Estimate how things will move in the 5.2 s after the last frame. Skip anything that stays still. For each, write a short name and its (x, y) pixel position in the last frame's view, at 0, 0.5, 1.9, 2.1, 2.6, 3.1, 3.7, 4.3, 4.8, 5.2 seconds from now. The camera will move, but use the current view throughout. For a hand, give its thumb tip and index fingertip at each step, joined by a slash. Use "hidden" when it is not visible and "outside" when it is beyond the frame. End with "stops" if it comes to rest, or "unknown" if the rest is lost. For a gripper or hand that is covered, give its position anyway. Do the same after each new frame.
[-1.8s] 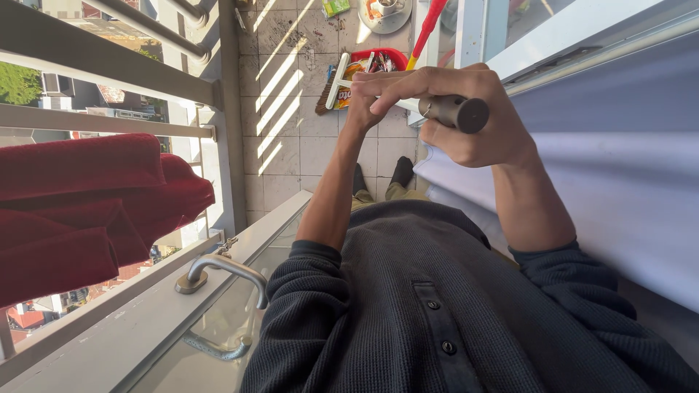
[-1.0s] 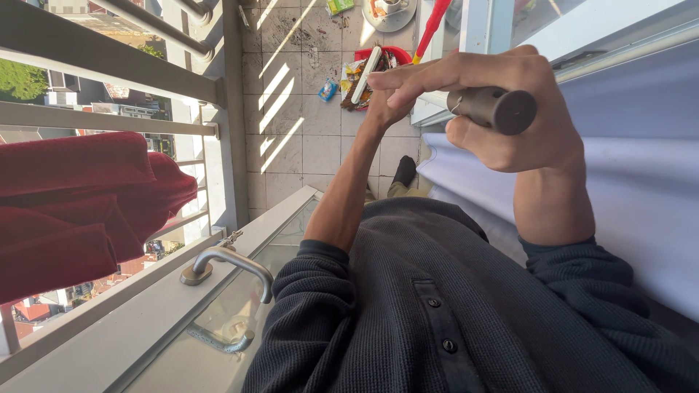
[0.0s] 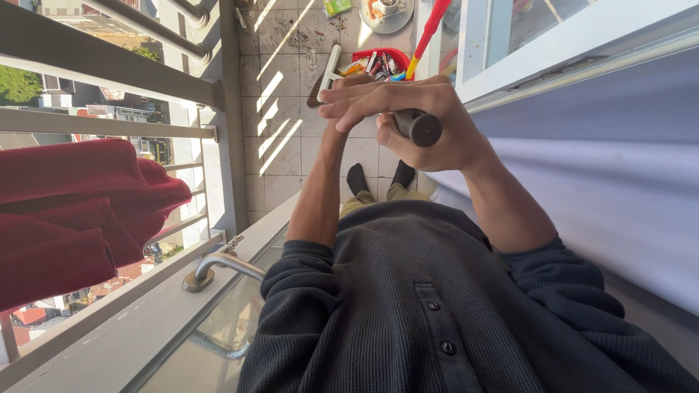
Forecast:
broom with white handle: (382, 107) (414, 109) (422, 105) (415, 105) (361, 105) (381, 99) (418, 98) (413, 106) (435, 98) (388, 88)
left hand: (380, 87)/(378, 90) (394, 88)/(392, 73) (392, 75)/(397, 68) (383, 72)/(389, 59) (358, 84)/(361, 73) (385, 90)/(385, 73) (399, 77)/(393, 62) (398, 90)/(384, 67) (378, 109)/(375, 92) (354, 128)/(362, 117)
right hand: (383, 123)/(346, 126) (406, 120)/(365, 122) (424, 101)/(372, 110) (428, 112)/(372, 117) (360, 131)/(322, 132) (389, 119)/(341, 110) (428, 112)/(386, 121) (403, 127)/(364, 133) (466, 116)/(410, 109) (378, 107)/(345, 109)

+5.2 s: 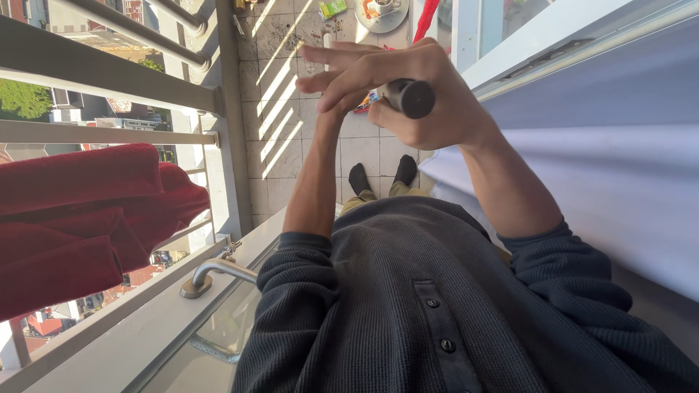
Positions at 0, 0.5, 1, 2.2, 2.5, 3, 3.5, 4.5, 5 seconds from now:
broom with white handle: (380, 90) (380, 112) (421, 125) (395, 122) (384, 101) (403, 111) (384, 113) (321, 68) (299, 25)
left hand: (351, 130)/(359, 119) (363, 85)/(380, 81) (359, 84)/(379, 88) (384, 109)/(384, 106) (371, 132)/(371, 126) (371, 117)/(370, 104) (386, 106)/(383, 85) (336, 60)/(332, 61) (323, 37)/(322, 29)
right hand: (368, 107)/(335, 109) (378, 147)/(330, 159) (379, 143)/(356, 141) (372, 141)/(361, 154) (370, 164)/(374, 169) (409, 90)/(395, 121) (409, 117)/(409, 117) (362, 129)/(340, 122) (296, 81)/(284, 65)

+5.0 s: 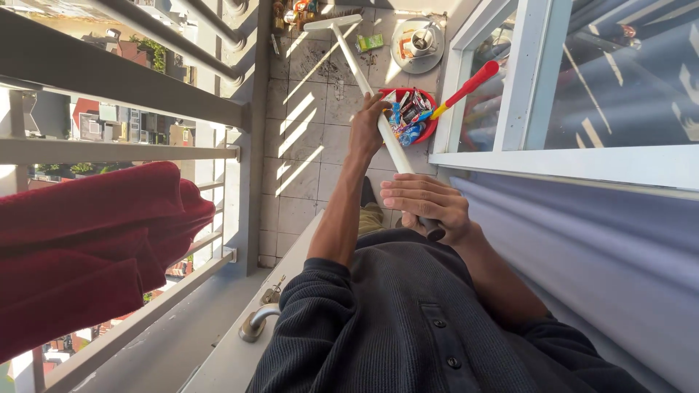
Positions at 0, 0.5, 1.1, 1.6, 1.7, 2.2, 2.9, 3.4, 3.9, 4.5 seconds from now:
broom with white handle: (381, 122) (393, 123) (403, 171) (426, 209) (430, 217) (426, 199) (414, 190) (394, 181) (423, 192) (451, 209)
small green packet: (370, 43) (370, 43) (369, 93) (373, 138) (375, 146) hidden hidden (423, 266) hidden hidden
left hand: (387, 113)/(388, 105) (393, 122)/(401, 120) (397, 168)/(404, 167) (413, 191)/(419, 189) (417, 195)/(423, 191) (403, 169)/(412, 154) (402, 167)/(397, 160) (388, 154)/(384, 147) (405, 172)/(410, 166) (436, 175)/(446, 161)
right hand: (394, 212)/(388, 202) (393, 203)/(389, 189) (427, 272)/(428, 260) (484, 327)/(477, 305) (493, 339)/(482, 315) (503, 312)/(486, 297) (463, 257)/(457, 252) (433, 245)/(435, 231) (483, 254)/(437, 241) (538, 274)/(516, 286)

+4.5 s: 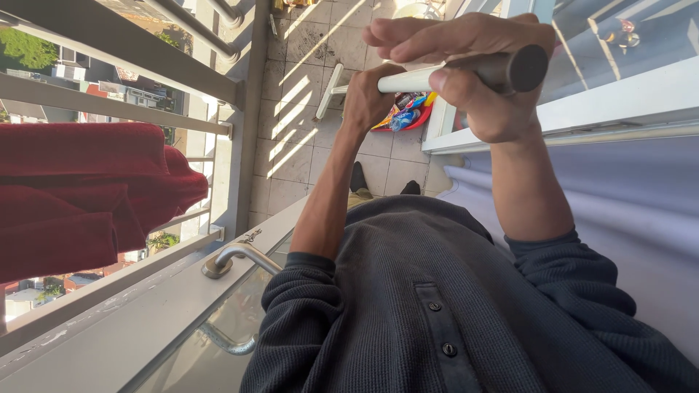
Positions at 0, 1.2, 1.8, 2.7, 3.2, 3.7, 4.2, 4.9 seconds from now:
broom with white handle: (393, 83) (423, 92) (439, 95) (439, 90) (428, 89) (432, 91) (435, 91) (410, 89)
left hand: (396, 87)/(405, 72) (431, 101)/(440, 93) (456, 102)/(463, 90) (444, 93)/(454, 87) (431, 94)/(441, 89) (436, 97)/(449, 91) (445, 91)/(452, 91) (405, 93)/(418, 83)
right hand: (440, 68)/(405, 48) (461, 79)/(423, 59) (468, 81)/(434, 60) (502, 55)/(463, 36) (477, 55)/(433, 43) (472, 54)/(438, 53) (468, 52)/(434, 58) (462, 85)/(442, 72)

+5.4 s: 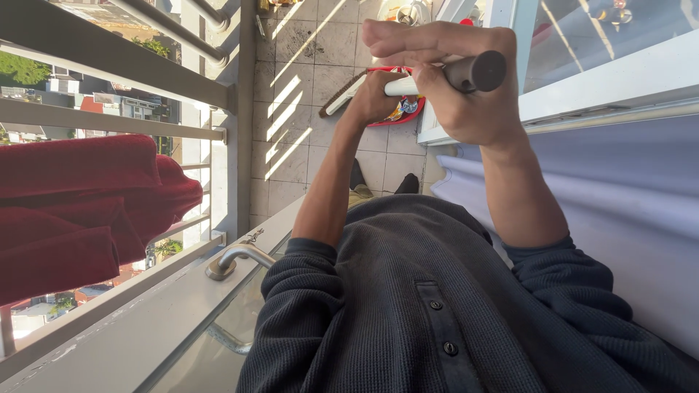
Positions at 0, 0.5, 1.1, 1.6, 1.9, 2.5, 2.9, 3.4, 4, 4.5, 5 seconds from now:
broom with white handle: (398, 87) (420, 86) (427, 90) (440, 84) (432, 87) (340, 62) (296, 32) (297, 16) outside (304, 24) (340, 38)
left hand: (403, 96)/(414, 93) (437, 89)/(443, 71) (443, 87)/(450, 75) (427, 96)/(444, 97) (419, 97)/(435, 97) (349, 72)/(354, 59) (305, 45)/(310, 35) (316, 41)/(322, 36) (302, 30)/(304, 24) (326, 55)/(329, 45) (353, 61)/(355, 54)
right hand: (422, 66)/(383, 51) (459, 74)/(395, 39) (459, 79)/(397, 57) (492, 16)/(490, 16) (494, 36)/(477, 28) (385, 123)/(380, 116) (321, 93)/(311, 90) (306, 56)/(297, 52) (300, 43)/(292, 43) (327, 51)/(317, 58) (376, 40)/(368, 48)

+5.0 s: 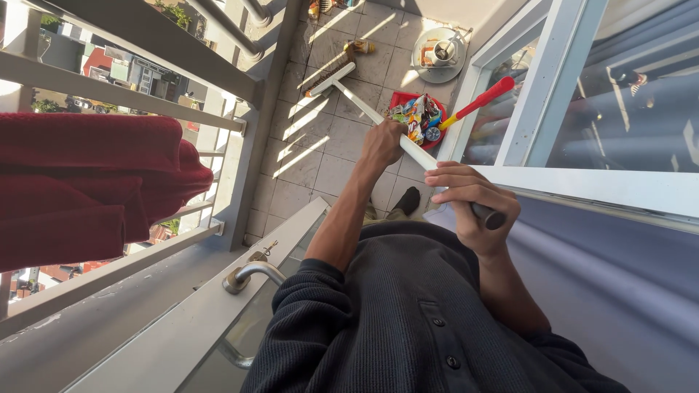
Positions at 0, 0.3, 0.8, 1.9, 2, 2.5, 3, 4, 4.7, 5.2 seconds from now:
broom with white handle: (402, 140) (411, 153) (384, 157) (422, 164) (416, 177) (428, 189) (467, 193) (475, 206) (467, 206) (486, 209)
left hand: (403, 142)/(406, 135) (412, 152)/(412, 147) (384, 150)/(385, 146) (412, 159)/(431, 147) (406, 164)/(425, 149) (416, 170)/(427, 160) (462, 175)/(470, 167) (478, 186)/(488, 178) (469, 185)/(476, 179) (473, 187)/(496, 185)
right hand: (446, 187)/(438, 197) (463, 212)/(460, 222) (425, 198)/(415, 201) (510, 212)/(507, 214) (496, 213)/(482, 215) (493, 232)/(467, 228) (531, 246)/(500, 241) (533, 256)/(499, 254) (516, 254)/(489, 250) (571, 253)/(567, 274)

